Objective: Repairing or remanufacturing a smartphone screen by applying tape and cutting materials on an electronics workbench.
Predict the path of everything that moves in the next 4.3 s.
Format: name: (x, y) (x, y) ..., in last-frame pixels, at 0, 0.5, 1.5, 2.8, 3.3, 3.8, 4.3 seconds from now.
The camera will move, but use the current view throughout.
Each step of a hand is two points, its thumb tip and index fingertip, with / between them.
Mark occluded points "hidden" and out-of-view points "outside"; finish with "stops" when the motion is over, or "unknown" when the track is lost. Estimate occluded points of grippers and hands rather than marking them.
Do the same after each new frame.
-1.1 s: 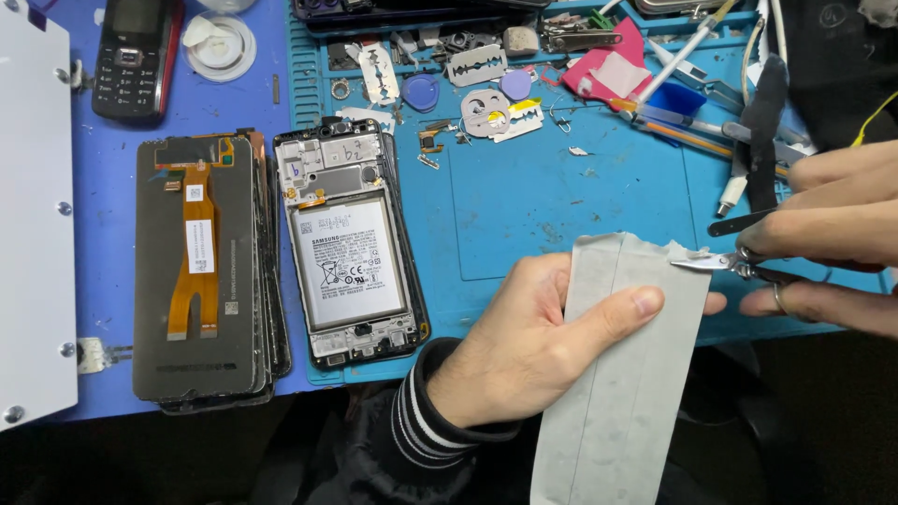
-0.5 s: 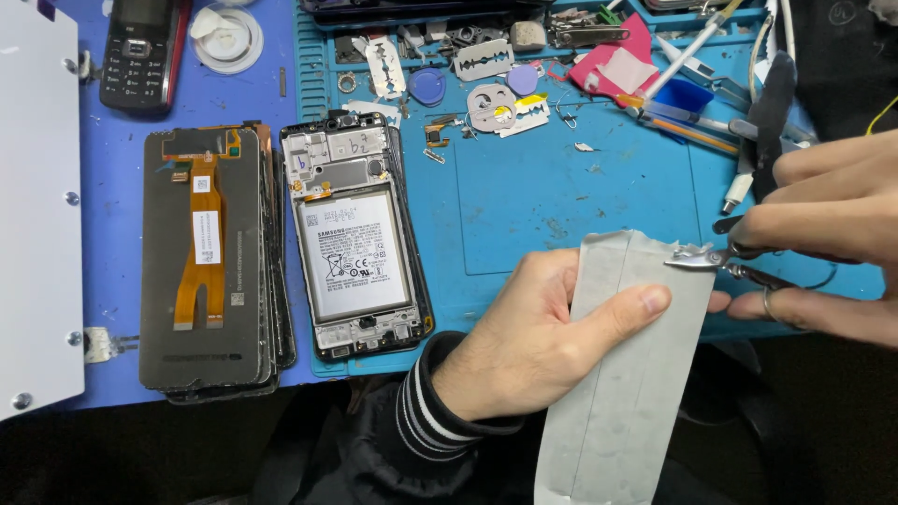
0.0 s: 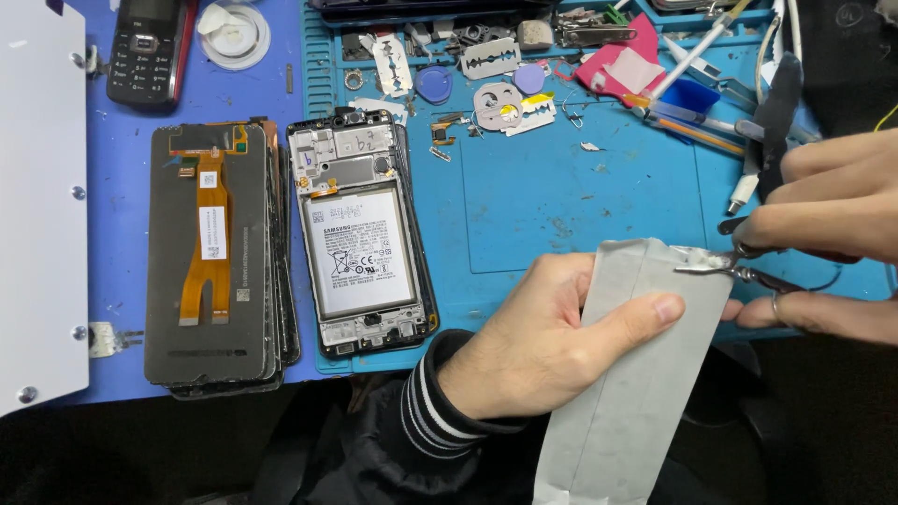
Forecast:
phone screen covered in gray tape: (631, 379) (638, 380) (631, 382) (626, 392) (618, 414) (620, 399) (627, 397)
small metal scissors: (738, 267) (723, 269) (701, 268) (698, 268) (704, 283) (732, 259) (748, 262)
crumpled gray tape scrap: hidden (669, 253) (657, 252) (641, 257) (652, 284) (684, 255) (702, 257)
left hand: (676, 302)/(708, 301) (676, 303)/(680, 319) (678, 306)/(670, 324) (685, 319)/(691, 324) (698, 350)/(637, 360) (694, 348)/(668, 349) (689, 346)/(705, 354)
right hand: (739, 319)/(746, 256) (724, 321)/(763, 269) (688, 328)/(730, 261) (699, 330)/(741, 273) (707, 343)/(748, 281) (744, 319)/(758, 259) (744, 326)/(765, 255)

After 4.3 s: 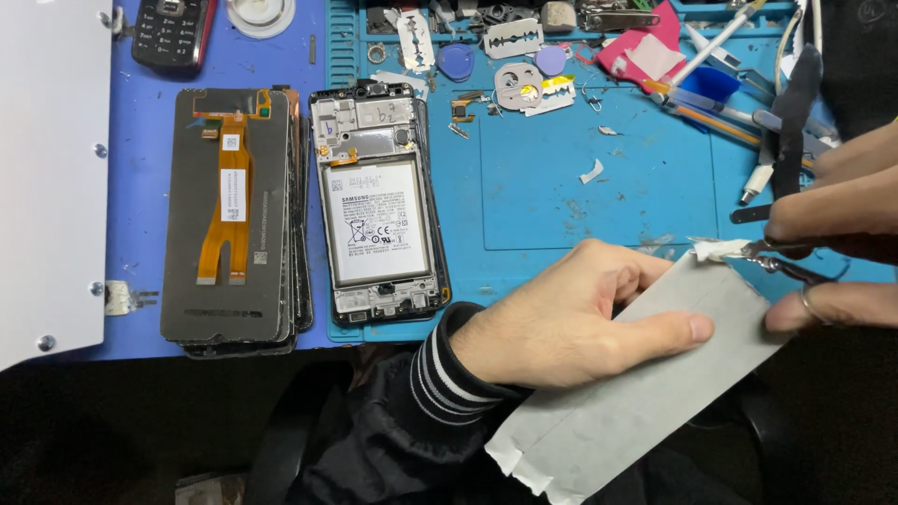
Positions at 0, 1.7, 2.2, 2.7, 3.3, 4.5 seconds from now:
phone screen covered in gray tape: (641, 376) (640, 380) (670, 346) (664, 309) (701, 294) (701, 294)
small metal scissors: (765, 255) (769, 230) (839, 214) (793, 277) (788, 343) outside
crumpled gray tape scrap: (718, 250) (743, 219) (804, 187) (713, 234) hidden hidden
left hand: (708, 325)/(721, 336) (709, 337)/(710, 355) (690, 269)/(704, 255) (680, 341)/(560, 182) (756, 339)/(757, 310) (880, 493)/outside
right hand: (758, 318)/(782, 249) (788, 292)/(783, 235) (795, 282)/(810, 190) (729, 290)/(765, 243) (686, 304)/(755, 295) (737, 315)/(716, 328)

